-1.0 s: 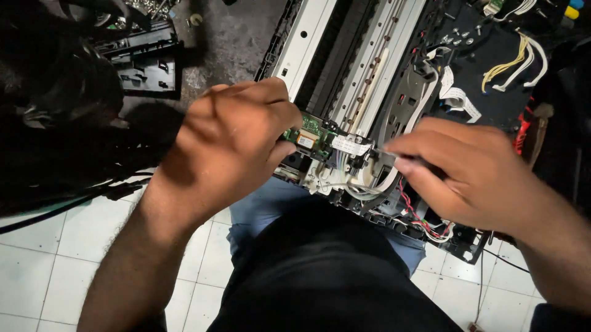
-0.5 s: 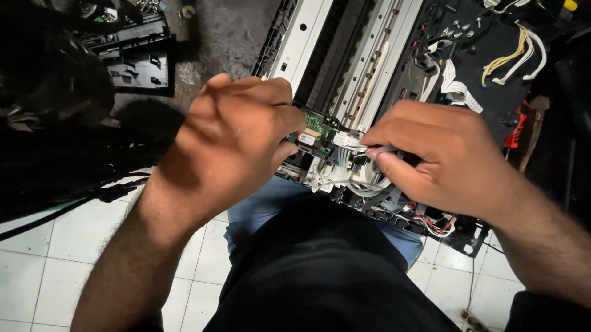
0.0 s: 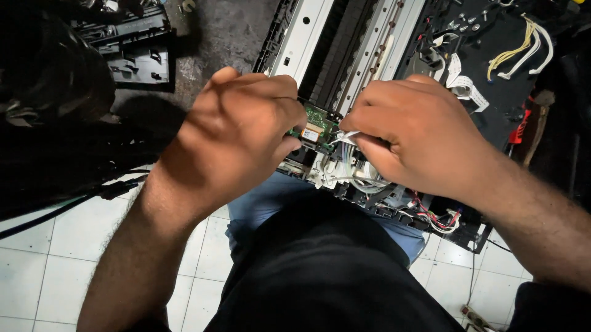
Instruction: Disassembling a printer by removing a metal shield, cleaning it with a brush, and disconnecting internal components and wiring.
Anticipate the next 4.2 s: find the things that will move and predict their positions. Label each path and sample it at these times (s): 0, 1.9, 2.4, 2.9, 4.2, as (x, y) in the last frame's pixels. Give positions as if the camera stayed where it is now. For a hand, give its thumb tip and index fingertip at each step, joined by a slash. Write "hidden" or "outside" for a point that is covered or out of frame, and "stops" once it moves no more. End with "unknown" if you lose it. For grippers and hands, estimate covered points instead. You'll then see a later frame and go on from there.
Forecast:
left hand: (295, 135)/(273, 116) (242, 60)/(217, 80) (263, 101)/(268, 111) (275, 113)/(285, 126) (267, 74)/(228, 77)
right hand: (361, 137)/(348, 134) (372, 125)/(353, 133) (366, 128)/(343, 131) (369, 125)/(343, 129) (382, 130)/(357, 134)

